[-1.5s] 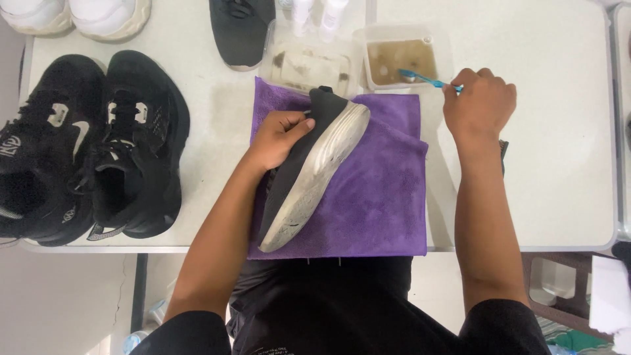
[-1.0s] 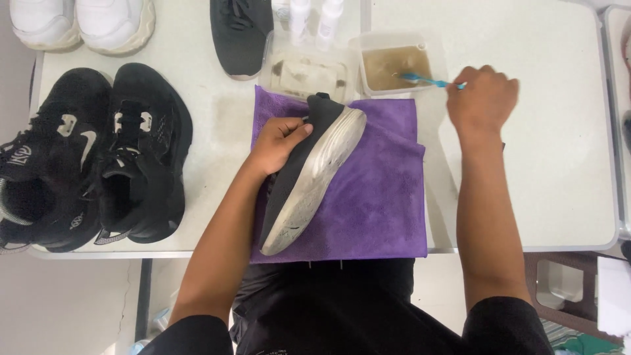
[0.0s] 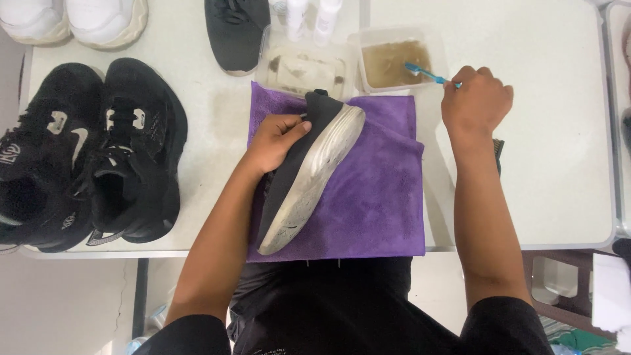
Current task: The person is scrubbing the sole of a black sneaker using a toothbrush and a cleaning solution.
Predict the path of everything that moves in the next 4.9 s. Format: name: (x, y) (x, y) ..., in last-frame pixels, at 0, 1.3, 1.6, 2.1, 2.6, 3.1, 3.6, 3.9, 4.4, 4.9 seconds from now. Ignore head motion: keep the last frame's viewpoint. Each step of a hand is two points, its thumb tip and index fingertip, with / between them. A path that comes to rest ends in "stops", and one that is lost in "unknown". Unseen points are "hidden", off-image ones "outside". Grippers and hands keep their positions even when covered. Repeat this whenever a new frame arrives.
black sneaker with off-white sole: (307, 171) (307, 170) (307, 169) (308, 169) (308, 169) (309, 170) (310, 172) (310, 173) (316, 173) (326, 182)
blue toothbrush: (436, 78) (435, 92) (404, 121) (374, 168) (326, 217) (343, 191) (342, 192) (344, 191) (352, 194) (398, 194)
left hand: (310, 124)/(287, 141) (305, 123)/(302, 140) (304, 121)/(302, 139) (305, 125)/(298, 138) (306, 124)/(300, 137) (303, 124)/(300, 138) (301, 124)/(301, 139) (301, 127)/(302, 141) (302, 131)/(315, 137) (309, 156)/(332, 133)
right hand: (451, 84)/(457, 85) (450, 103)/(453, 105) (415, 126)/(422, 124) (387, 168)/(392, 162) (348, 214)/(350, 205) (364, 190)/(367, 180) (363, 190)/(366, 180) (365, 191)/(368, 182) (370, 194)/(374, 187) (413, 194)/(417, 188)

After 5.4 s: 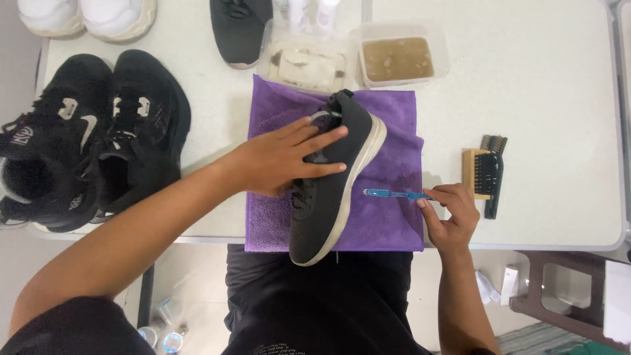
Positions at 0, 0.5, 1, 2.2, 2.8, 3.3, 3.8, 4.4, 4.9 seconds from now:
black sneaker with off-white sole: (330, 177) (342, 193) (325, 192) (345, 209) (349, 227) (342, 226) (341, 229) (336, 227) (323, 224)
blue toothbrush: (404, 195) (424, 202) (444, 213) (440, 191) (429, 226) (440, 199) (431, 213) (422, 213) (401, 201)
left hand: (283, 183)/(346, 168) (319, 198)/(339, 177) (285, 202)/(295, 174) (331, 216)/(361, 177) (341, 245)/(373, 198) (329, 244)/(365, 196) (326, 248)/(364, 197) (313, 245)/(355, 194) (291, 246)/(343, 190)
right hand: (417, 195)/(423, 191) (438, 204)/(443, 197) (458, 213)/(463, 207) (470, 182)/(478, 167) (461, 207)/(465, 204) (475, 185)/(485, 169) (477, 194)/(478, 186) (458, 196)/(460, 188) (431, 182)/(432, 169)

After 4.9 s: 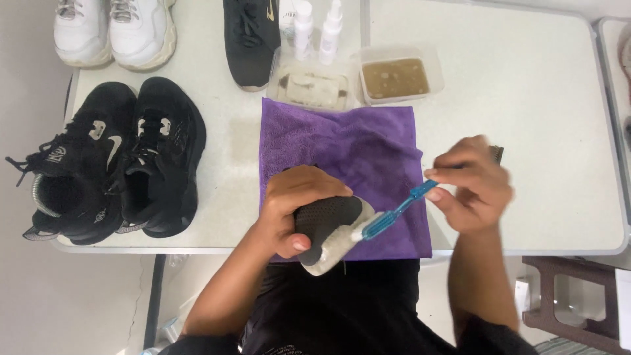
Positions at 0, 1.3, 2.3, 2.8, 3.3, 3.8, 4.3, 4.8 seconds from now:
black sneaker with off-white sole: (330, 227) (306, 226) (359, 171) (357, 163) (330, 178) (303, 179) (298, 183) (287, 192)
blue toothbrush: (402, 207) (368, 206) (420, 170) (425, 164) (365, 176) (350, 165) (336, 167) (334, 183)
left hand: (303, 244)/(348, 197) (264, 250)/(328, 195) (352, 147)/(360, 130) (348, 134)/(354, 123) (301, 144)/(335, 132) (248, 145)/(299, 157) (247, 158)/(290, 146) (218, 170)/(270, 158)
right hand: (429, 189)/(429, 177) (378, 196)/(376, 188) (446, 170)/(452, 158) (456, 175)/(465, 163) (382, 166)/(386, 159) (363, 162)/(367, 154) (348, 166)/(352, 164) (348, 181)/(352, 173)

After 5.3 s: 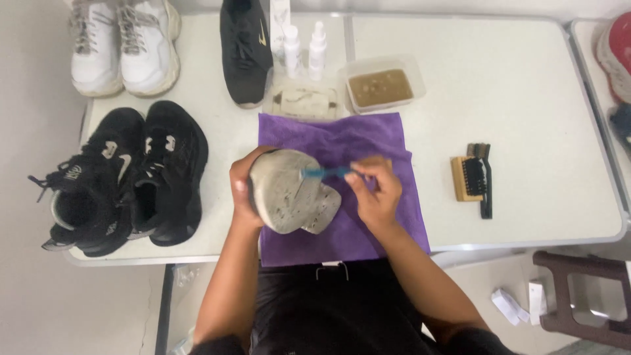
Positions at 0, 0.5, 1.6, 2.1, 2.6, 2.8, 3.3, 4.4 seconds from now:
black sneaker with off-white sole: (293, 192) (282, 186) (253, 206) (273, 211) (278, 216) (285, 214) (282, 214) (278, 185)
blue toothbrush: (333, 173) (312, 196) (359, 183) (323, 207) (333, 205) (309, 204) (324, 204) (338, 212)
left hand: (250, 181)/(286, 161) (227, 175)/(281, 163) (201, 177)/(230, 149) (245, 205)/(283, 189) (211, 210)/(292, 194) (222, 215)/(302, 194) (215, 200)/(296, 190) (214, 179)/(273, 160)
right hand: (348, 172)/(351, 169) (323, 191)/(328, 186) (373, 188)/(375, 188) (336, 202)/(336, 196) (344, 199)/(342, 192) (328, 192)/(325, 186) (343, 194)/(344, 187) (355, 210)/(359, 206)

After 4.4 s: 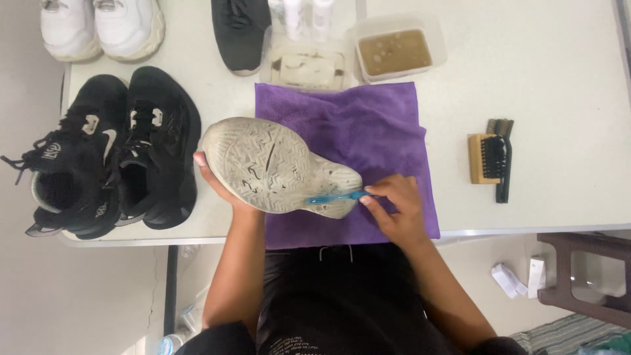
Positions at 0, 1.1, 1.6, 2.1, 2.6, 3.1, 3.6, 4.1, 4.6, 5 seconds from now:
black sneaker with off-white sole: (278, 171) (273, 164) (262, 168) (273, 176) (281, 181) (279, 183) (273, 175) (276, 161) stops
blue toothbrush: (343, 197) (358, 193) (377, 191) (324, 174) (281, 193) (325, 170) (363, 175) (351, 194) (361, 168) (353, 184)
left hand: (207, 164)/(273, 142) (207, 162)/(252, 131) (198, 169)/(237, 138) (206, 179)/(238, 144) (218, 178)/(253, 142) (206, 176)/(239, 142) (203, 170)/(232, 139) (217, 157)/(238, 132) (215, 157)/(234, 133) (233, 149)/(252, 127)
right hand: (361, 196)/(365, 191) (372, 195)/(376, 193) (389, 195)/(392, 193) (343, 175)/(348, 172) (310, 185)/(315, 178) (346, 171)/(350, 167) (378, 177)/(380, 174) (366, 197)/(370, 192) (377, 173)/(380, 171) (369, 179)/(375, 173)

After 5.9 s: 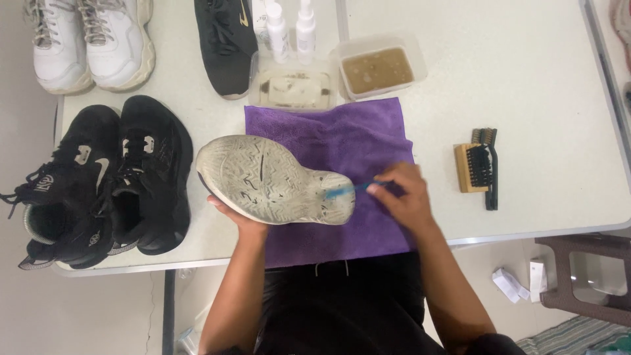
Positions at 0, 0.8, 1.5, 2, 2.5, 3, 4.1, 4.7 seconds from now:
black sneaker with off-white sole: (273, 182) (274, 186) (277, 195) (280, 195) (282, 208) (283, 202) (294, 216) (286, 201)
blue toothbrush: (357, 188) (359, 179) (349, 193) (358, 181) (342, 201) (315, 215) (318, 219) (332, 179)
left hand: (219, 186)/(238, 168) (215, 195)/(240, 178) (214, 180)/(246, 164) (216, 183)/(251, 168) (220, 181)/(269, 162) (229, 200)/(288, 175) (248, 228)/(283, 174) (250, 211)/(280, 172)
right hand: (368, 187)/(375, 180) (368, 182)/(374, 178) (361, 194)/(368, 189) (367, 182)/(373, 178) (355, 197)/(362, 189) (323, 206)/(332, 198) (330, 212)/(340, 203) (338, 192)/(347, 192)

